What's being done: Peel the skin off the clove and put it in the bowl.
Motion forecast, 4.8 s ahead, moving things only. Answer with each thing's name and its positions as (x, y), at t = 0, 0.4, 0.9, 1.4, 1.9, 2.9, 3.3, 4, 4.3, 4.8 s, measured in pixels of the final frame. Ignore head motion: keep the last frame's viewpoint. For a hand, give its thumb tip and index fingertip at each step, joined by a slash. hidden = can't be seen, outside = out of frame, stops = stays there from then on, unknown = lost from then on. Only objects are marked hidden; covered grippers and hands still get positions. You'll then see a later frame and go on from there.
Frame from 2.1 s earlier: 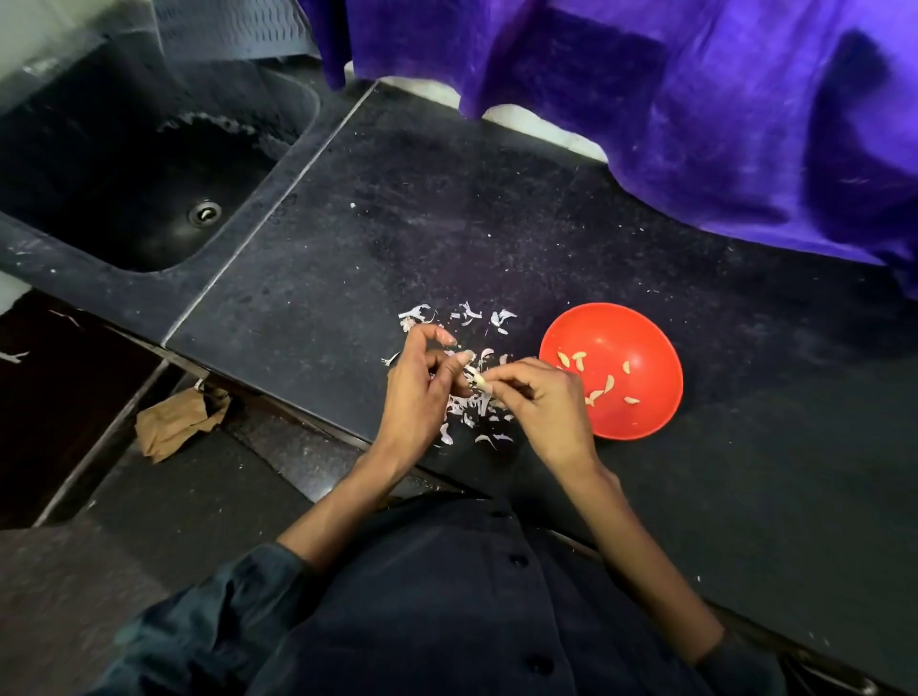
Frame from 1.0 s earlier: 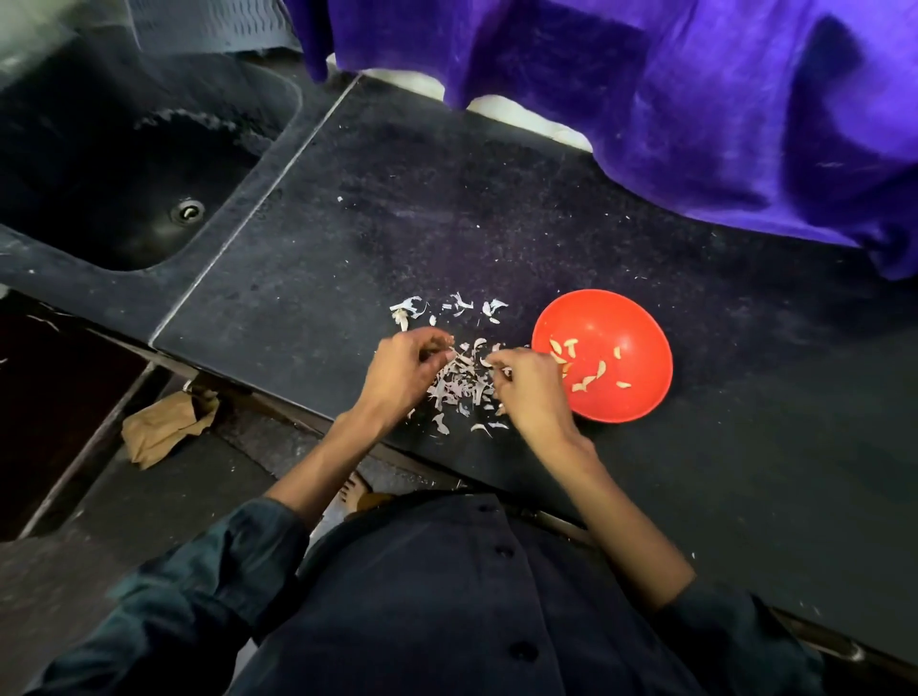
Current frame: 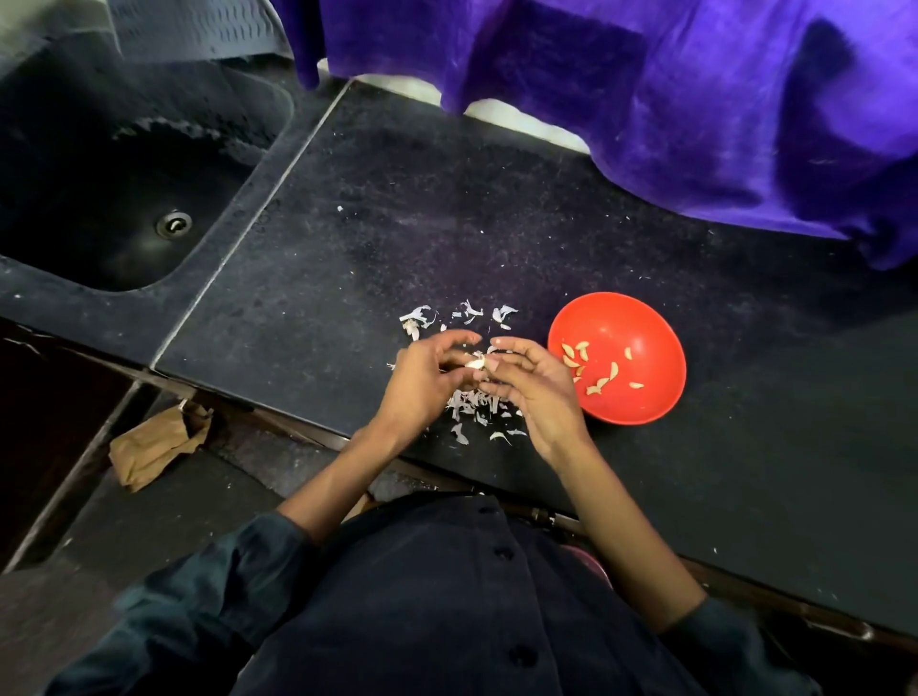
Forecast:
plump garlic clove: (476, 363) (488, 361) (483, 353) (481, 356) (475, 360) (486, 360) (492, 355) (474, 344) stops
left hand: (479, 373)/(478, 338) (482, 364)/(483, 312) (480, 346)/(486, 348) (471, 345)/(480, 366) (466, 356)/(476, 370) (483, 362)/(487, 352) (472, 358)/(482, 352) (475, 347)/(476, 339) (482, 351)/(474, 346) (478, 337)/(473, 330)
right hand: (489, 363)/(491, 343) (491, 351)/(485, 349) (492, 356)/(488, 342) (488, 355)/(482, 347) (485, 360)/(482, 349) (494, 359)/(491, 352) (492, 358)/(487, 352) (514, 344)/(501, 323) (487, 344)/(477, 325) (488, 350)/(473, 343)

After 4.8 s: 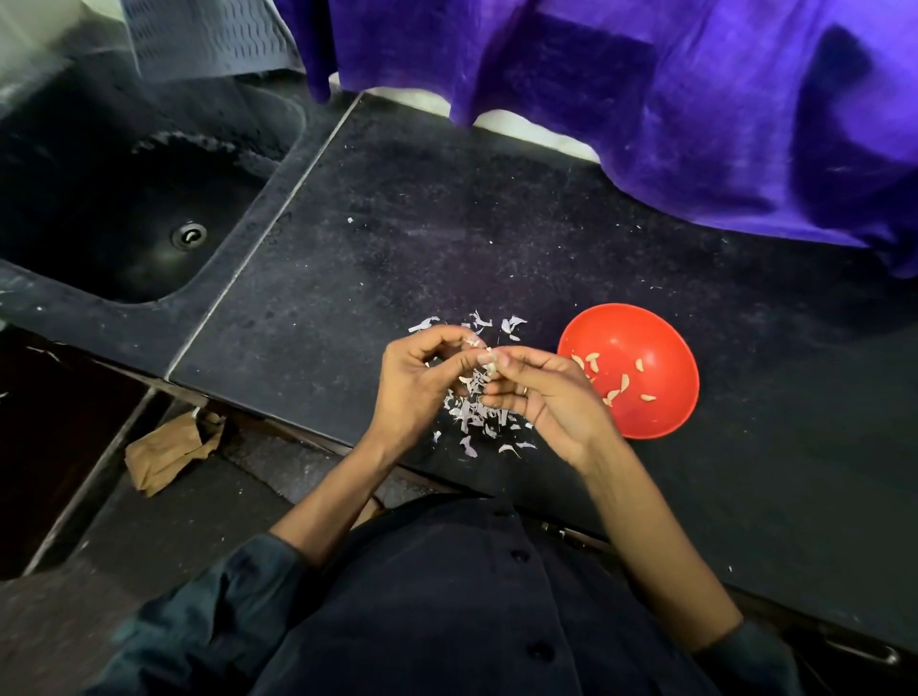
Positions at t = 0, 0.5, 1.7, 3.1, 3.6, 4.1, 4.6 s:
plump garlic clove: (489, 360) (492, 368) (511, 349) (498, 348) (496, 347) (499, 351) (501, 353)
left hand: (487, 352)/(482, 344) (489, 358)/(481, 350) (476, 352)/(463, 352) (486, 351)/(490, 337) (483, 344)/(487, 337) (477, 339)/(488, 338) (491, 353)/(497, 341)
right hand: (497, 365)/(482, 357) (492, 370)/(476, 362) (507, 353)/(501, 345) (503, 352)/(497, 338) (501, 352)/(492, 339) (505, 350)/(490, 340) (509, 353)/(502, 336)

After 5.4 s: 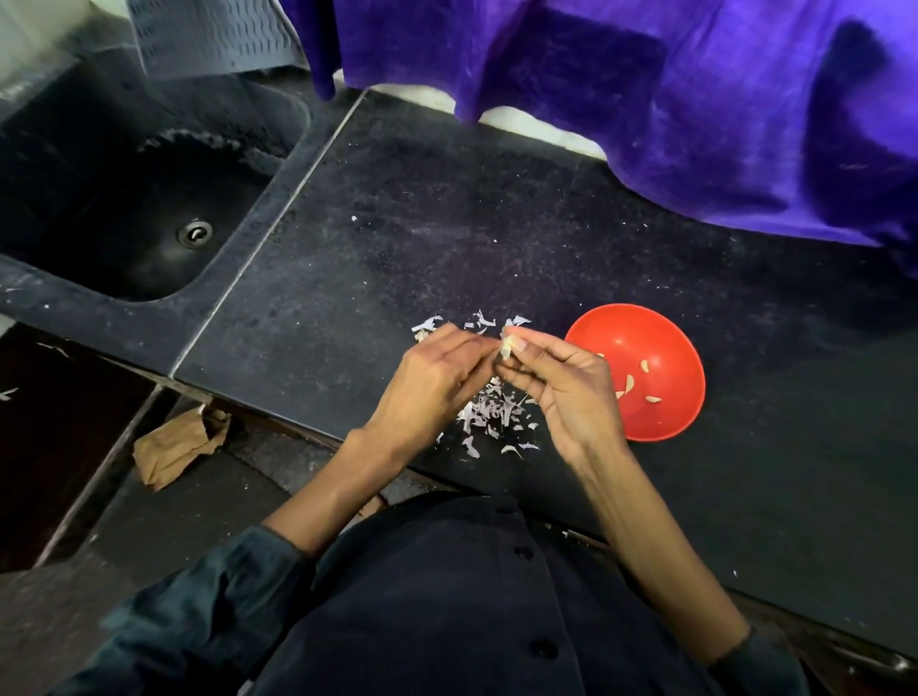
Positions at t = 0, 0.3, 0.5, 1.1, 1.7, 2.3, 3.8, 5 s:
left hand: (494, 356)/(498, 342) (491, 346)/(495, 343) (488, 344)/(502, 349) (489, 350)/(494, 348) (510, 353)/(512, 338) (489, 335)/(502, 341) (465, 341)/(482, 340) (481, 348)/(495, 346)
right hand: (514, 347)/(507, 331) (514, 348)/(506, 331) (518, 352)/(505, 332) (525, 350)/(512, 339) (526, 347)/(519, 333) (512, 339)/(502, 332) (503, 362)/(485, 354) (513, 368)/(492, 345)

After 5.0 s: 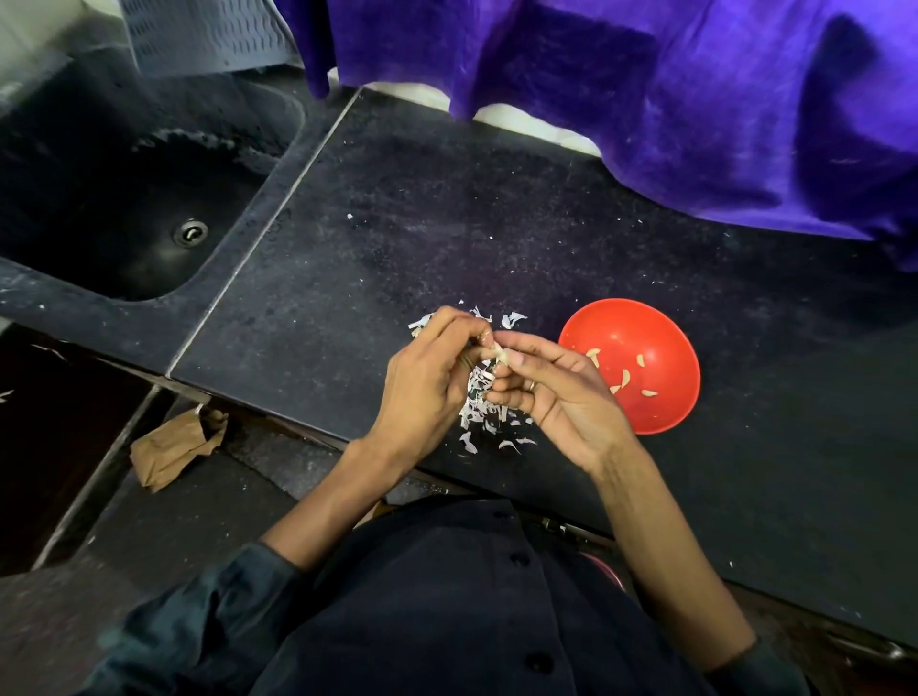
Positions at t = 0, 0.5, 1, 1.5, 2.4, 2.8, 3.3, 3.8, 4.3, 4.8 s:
plump garlic clove: (501, 354) (507, 347) (533, 338) (521, 344) (497, 357) (497, 359) (490, 346) (493, 348) (496, 346) (527, 339)
left hand: (477, 342)/(491, 340) (484, 340)/(495, 340) (476, 326)/(474, 325) (499, 336)/(480, 339) (499, 344)/(494, 359) (495, 339)/(485, 366) (487, 323)/(479, 356) (489, 324)/(488, 363) (496, 321)/(488, 368) (490, 334)/(499, 302)
right hand: (509, 361)/(488, 339) (503, 363)/(495, 339) (523, 352)/(513, 336) (513, 354)/(501, 344) (492, 363)/(496, 371) (494, 367)/(494, 371) (517, 356)/(499, 348) (495, 352)/(495, 326) (497, 346)/(501, 337) (536, 336)/(523, 332)

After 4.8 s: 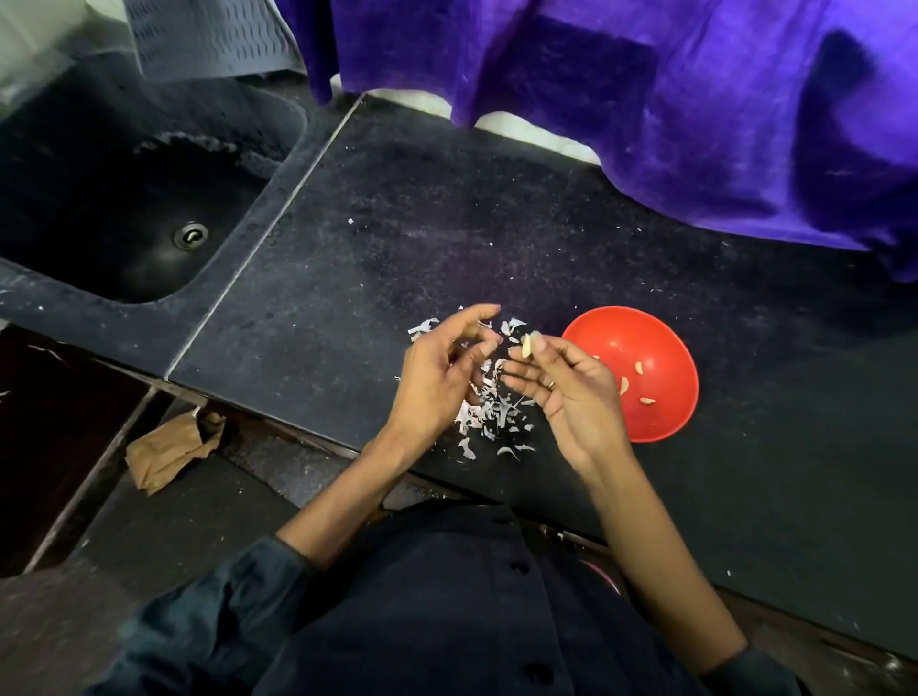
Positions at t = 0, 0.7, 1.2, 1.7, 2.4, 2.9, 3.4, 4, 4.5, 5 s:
plump garlic clove: (526, 346) (508, 351) (509, 346) (526, 363) (610, 371) hidden hidden (603, 406) stops
thin garlic clove: hidden hidden hidden hidden hidden hidden (525, 374) (510, 372) (499, 371) (488, 372)
left hand: (490, 341)/(498, 309) (504, 348)/(494, 340) (503, 344)/(503, 346) (501, 358)/(489, 358) (577, 375)/(577, 372) (546, 378)/(547, 375) (481, 377)/(485, 366) (424, 375)/(436, 368) (440, 379)/(452, 371) (486, 387)/(491, 362)
right hand: (535, 344)/(522, 339) (519, 359)/(503, 351) (514, 356)/(503, 350) (528, 370)/(515, 352) (618, 373)/(605, 374) (624, 384)/(619, 357) (554, 375)/(547, 351) (516, 386)/(515, 355) (503, 385)/(499, 361) (493, 367)/(509, 344)

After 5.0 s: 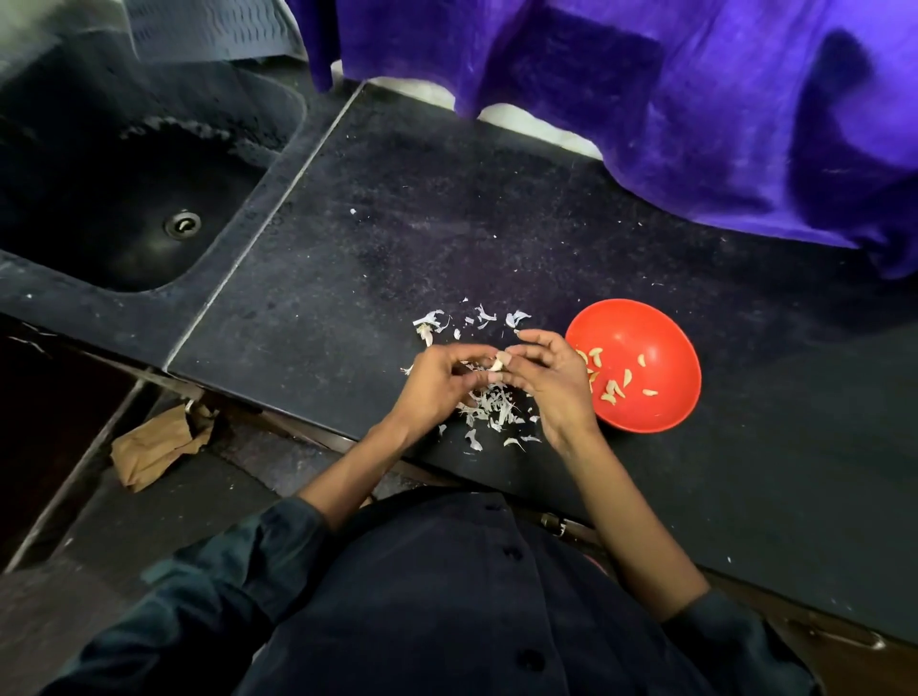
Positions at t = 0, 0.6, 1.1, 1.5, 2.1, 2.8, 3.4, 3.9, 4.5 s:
thin garlic clove: (498, 363) (504, 370) (499, 375) (507, 377) (507, 359) (528, 358) (514, 354) (503, 366) (501, 370)
left hand: (495, 378)/(500, 353) (501, 372)/(499, 367) (499, 374)/(502, 377) (503, 377)/(512, 379) (486, 352)/(492, 351) (484, 352)/(494, 322) (509, 343)/(506, 340) (493, 348)/(495, 355) (482, 356)/(496, 354)
right hand: (503, 358)/(519, 335) (508, 364)/(503, 359) (499, 373)/(501, 364) (509, 372)/(505, 357) (511, 355)/(508, 351) (532, 356)/(523, 338) (520, 363)/(511, 346) (507, 372)/(497, 356) (504, 379)/(495, 364)

